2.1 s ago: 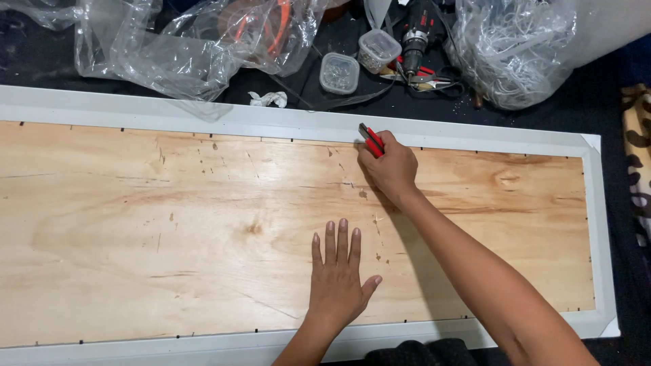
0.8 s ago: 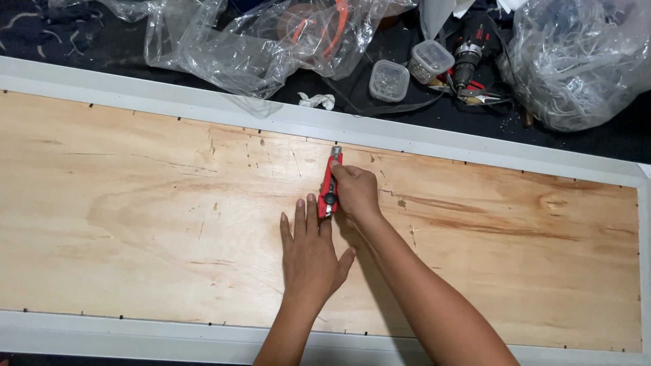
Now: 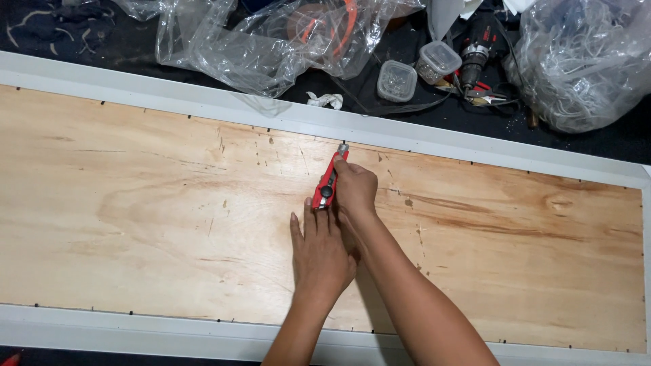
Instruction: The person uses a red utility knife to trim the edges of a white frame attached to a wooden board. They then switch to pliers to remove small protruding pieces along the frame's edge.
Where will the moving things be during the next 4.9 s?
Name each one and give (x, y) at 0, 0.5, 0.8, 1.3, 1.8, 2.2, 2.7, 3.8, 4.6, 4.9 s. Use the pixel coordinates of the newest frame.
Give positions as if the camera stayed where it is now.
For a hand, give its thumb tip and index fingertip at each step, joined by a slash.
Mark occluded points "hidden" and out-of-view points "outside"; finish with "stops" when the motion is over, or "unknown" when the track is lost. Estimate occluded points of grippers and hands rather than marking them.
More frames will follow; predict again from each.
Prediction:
red utility knife: (330, 178) (332, 168) (367, 139) (348, 142) (358, 136) (488, 181) (432, 180) (490, 229) (470, 186) (477, 178)
left hand: (352, 256)/(331, 211) (345, 256)/(330, 208) (359, 250)/(330, 205) (359, 249)/(330, 205) (366, 247)/(333, 204) (419, 257)/(387, 211) (429, 238)/(412, 196) (417, 219)/(392, 184) (424, 221)/(392, 185) (424, 221)/(392, 185)
right hand: (331, 157)/(328, 168) (341, 149)/(331, 155) (338, 146)/(354, 148) (355, 152)/(355, 133) (352, 146)/(356, 130) (483, 193)/(488, 176) (424, 191)/(431, 169) (483, 239)/(489, 219) (463, 194)/(471, 180) (474, 183)/(477, 178)

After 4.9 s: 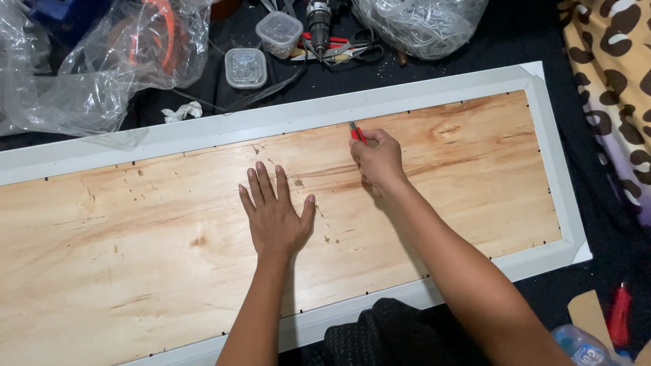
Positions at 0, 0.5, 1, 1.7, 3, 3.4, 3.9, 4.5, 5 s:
red utility knife: (357, 134) (360, 116) (363, 108) (422, 134) (417, 105) (417, 103) (476, 120) (472, 117) (472, 113)
right hand: (353, 141)/(359, 134) (353, 125)/(363, 122) (353, 120)/(367, 116) (416, 143)/(423, 125) (408, 112)/(413, 102) (410, 111)/(414, 108) (476, 132)/(479, 120) (472, 128)/(475, 113) (472, 121)/(467, 117)

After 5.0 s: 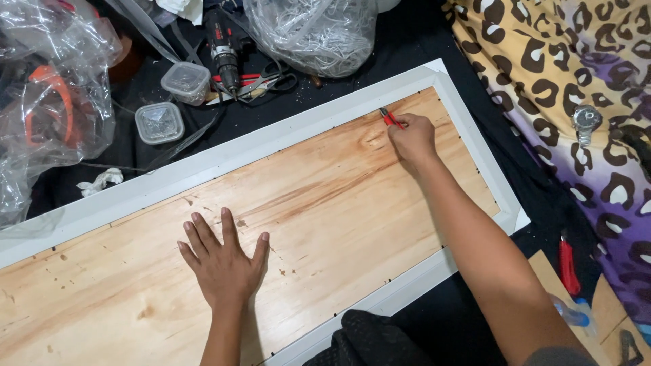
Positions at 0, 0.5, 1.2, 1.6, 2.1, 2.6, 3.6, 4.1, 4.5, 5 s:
red utility knife: (391, 120) (403, 116) (391, 104) (398, 102) (445, 107) (433, 105) (432, 85) (430, 84) (429, 82) (388, 122)
left hand: (264, 235)/(223, 209) (265, 235)/(224, 209) (265, 234)/(224, 209) (265, 236)/(224, 209) (265, 234)/(224, 209) (265, 235)/(223, 209) (264, 235)/(224, 208) (265, 234)/(224, 206) (262, 235)/(221, 207) (187, 346)/(144, 330)
right hand: (392, 127)/(388, 123) (403, 127)/(411, 127) (383, 104)/(392, 113) (382, 107)/(392, 100) (443, 112)/(450, 99) (431, 109)/(436, 101) (424, 91)/(426, 88) (424, 89)/(426, 89) (420, 89)/(427, 92) (398, 122)/(407, 143)

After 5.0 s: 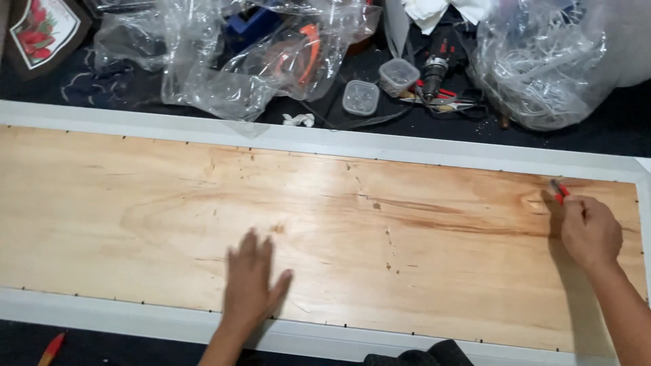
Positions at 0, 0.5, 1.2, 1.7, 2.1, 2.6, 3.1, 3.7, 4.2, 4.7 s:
red utility knife: (560, 191) (430, 192) (239, 192) (223, 180) (237, 154) (252, 147) (255, 148) (227, 175) (181, 181) (182, 183)
left hand: (290, 272)/(269, 240) (149, 351)/(121, 363) (141, 351)/(98, 350) (146, 349)/(104, 347) (144, 349)/(102, 347) (139, 351)/(99, 349) (140, 350)/(102, 349) (144, 349)/(105, 347) unknown
right hand: (574, 196)/(569, 222) (416, 175)/(421, 191) (241, 176)/(239, 190) (231, 166)/(224, 180) (220, 155)/(237, 166) (253, 152)/(259, 140) (262, 154)/(261, 147) (221, 158)/(220, 168) (186, 164)/(186, 181) (185, 165)/(189, 177)

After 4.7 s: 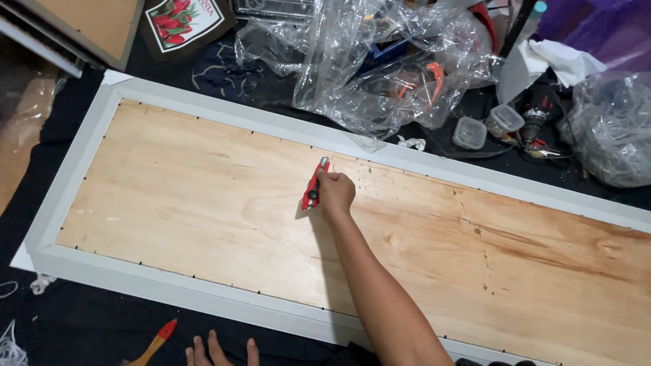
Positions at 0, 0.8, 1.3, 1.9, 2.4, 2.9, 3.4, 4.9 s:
red utility knife: (314, 185) (304, 174) (322, 145) (312, 152) (313, 144) (269, 183) (243, 166) (269, 129)
left hand: (250, 339)/(211, 332) (252, 341)/(213, 332) (251, 342)/(212, 333) (250, 342)/(212, 336) (251, 344)/(213, 333) (282, 232)/(249, 224) (246, 237)/(215, 236) (164, 265)/(113, 254)
right hand: (320, 169)/(322, 180) (308, 161)/(319, 171) (309, 155)/(320, 152) (314, 156)/(323, 150) (315, 153)/(322, 146) (265, 166)/(270, 173) (247, 150)/(248, 157) (265, 135)/(277, 133)

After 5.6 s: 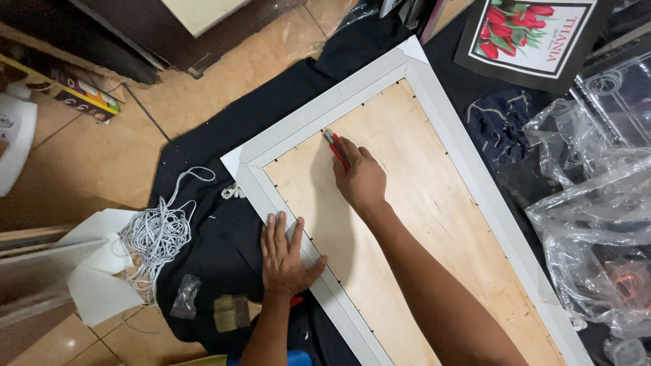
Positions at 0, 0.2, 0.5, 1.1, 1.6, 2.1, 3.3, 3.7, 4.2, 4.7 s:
red utility knife: (337, 149) (337, 148) (334, 143) (373, 128) (374, 116) (398, 102) (418, 97) (389, 132) (388, 116) (420, 97)
right hand: (336, 161)/(342, 142) (335, 158)/(340, 139) (334, 156)/(337, 142) (370, 138)/(377, 118) (375, 125)/(379, 112) (397, 113)/(398, 100) (414, 102)/(411, 115) (400, 118)/(390, 127) (402, 107)/(396, 106) (411, 96)/(424, 95)

